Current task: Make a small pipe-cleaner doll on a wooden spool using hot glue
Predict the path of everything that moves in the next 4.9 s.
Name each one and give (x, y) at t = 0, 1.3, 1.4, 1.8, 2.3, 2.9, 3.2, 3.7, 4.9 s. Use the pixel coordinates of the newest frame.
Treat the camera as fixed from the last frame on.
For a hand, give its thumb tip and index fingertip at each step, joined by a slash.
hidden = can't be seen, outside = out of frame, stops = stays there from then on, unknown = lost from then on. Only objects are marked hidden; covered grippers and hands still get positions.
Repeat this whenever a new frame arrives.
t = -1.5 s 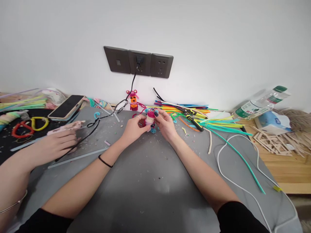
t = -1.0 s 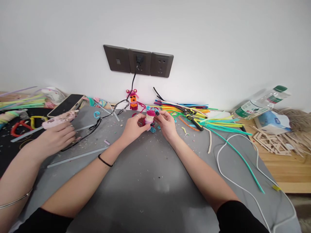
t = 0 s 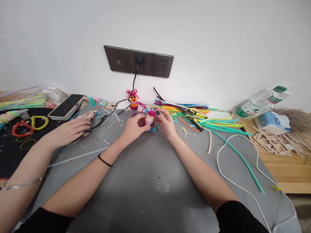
pink and cream pipe-cleaner doll: (150, 118) (148, 117) (148, 116) (141, 115) (144, 117) (147, 119) (146, 119) (147, 119) (150, 119)
left hand: (151, 125)/(148, 121) (150, 122)/(149, 116) (150, 121)/(149, 116) (140, 112)/(145, 112) (147, 117)/(148, 114) (146, 114)/(152, 114) (144, 114)/(151, 114) (148, 115)/(149, 116) (152, 121)/(149, 113)
right hand: (156, 112)/(156, 111) (162, 111)/(164, 110) (162, 111)/(164, 110) (162, 110)/(165, 110) (161, 111)/(163, 111) (158, 112)/(160, 112) stops

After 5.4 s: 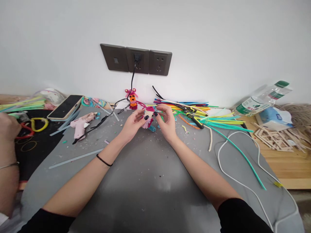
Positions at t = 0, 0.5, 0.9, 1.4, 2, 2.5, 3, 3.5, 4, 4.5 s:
small light-blue looped pipe-cleaner piece: (155, 111) (152, 110) (152, 109) (151, 108) stops
right hand: (156, 113)/(156, 109) (155, 115)/(153, 113) (153, 115)/(152, 117) (154, 113)/(160, 108) (154, 115)/(156, 105) (153, 115)/(155, 107) (153, 114)/(151, 109) (152, 115)/(150, 111) stops

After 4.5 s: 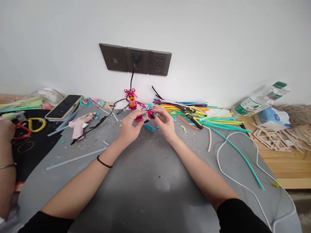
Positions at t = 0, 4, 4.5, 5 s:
left hand: (145, 118)/(147, 113) (151, 139)/(162, 136) (152, 147)/(160, 143) (154, 141)/(158, 145)

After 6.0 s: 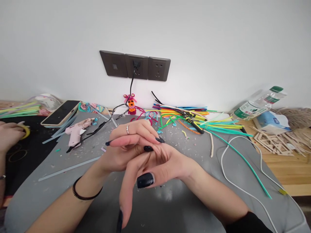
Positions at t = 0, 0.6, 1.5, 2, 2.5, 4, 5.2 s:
right hand: (142, 179)/(108, 145) (138, 179)/(107, 149) (134, 172)/(111, 147) (141, 167)/(122, 116) (134, 152)/(133, 103) (84, 126)/(109, 99) (134, 121)/(126, 108)

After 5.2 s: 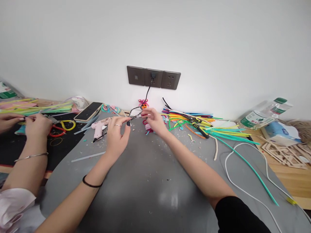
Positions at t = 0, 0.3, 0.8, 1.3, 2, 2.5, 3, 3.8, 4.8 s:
pink and cream pipe-cleaner doll: (149, 127) (149, 127) (155, 125) (147, 126) (149, 127) (95, 146) (61, 162) (113, 149) (123, 158)
small light-blue looped pipe-cleaner piece: (161, 118) (161, 118) (160, 118) (159, 118) (161, 120) (117, 115) hidden hidden (101, 122)
pink hot glue gun: (100, 127) (100, 127) (100, 127) (100, 127) (100, 127) (100, 127) (104, 122) (138, 107) (146, 111)
left hand: (128, 124)/(132, 119) (143, 130)/(147, 126) (150, 128)/(152, 120) (145, 128)/(143, 123) (143, 130)/(147, 123) (105, 149)/(91, 141) (73, 158)/(67, 155) (117, 152)/(114, 142) (105, 125)/(106, 125)
right hand: (147, 121)/(141, 110) (166, 121)/(159, 119) (164, 118)/(162, 119) (163, 122)/(162, 121) (166, 125)/(165, 124) (125, 122)/(122, 121) (96, 129)/(99, 124) (134, 119)/(145, 118) (140, 123)/(149, 122)

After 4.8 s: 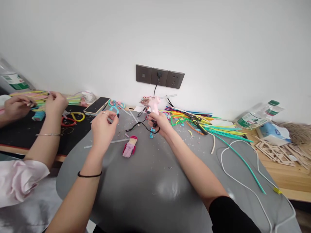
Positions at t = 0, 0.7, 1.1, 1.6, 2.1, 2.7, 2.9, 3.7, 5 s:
pink and cream pipe-cleaner doll: (130, 147) (130, 147) (130, 143) (126, 136) stops
pink hot glue gun: (153, 106) (151, 112) (150, 118) (154, 127) stops
left hand: (115, 116)/(115, 117) (127, 138)/(119, 142) (129, 146)/(126, 142) (129, 138)/(126, 133) (130, 137)/(127, 131) (130, 135)/(126, 130) stops
right hand: (147, 116)/(154, 116) (148, 120)/(146, 118) (148, 122)/(148, 125) (156, 135)/(155, 138) (156, 133)/(155, 138) (156, 135)/(154, 137) (156, 135)/(154, 137) (156, 136)/(156, 138) (155, 136)/(153, 136)

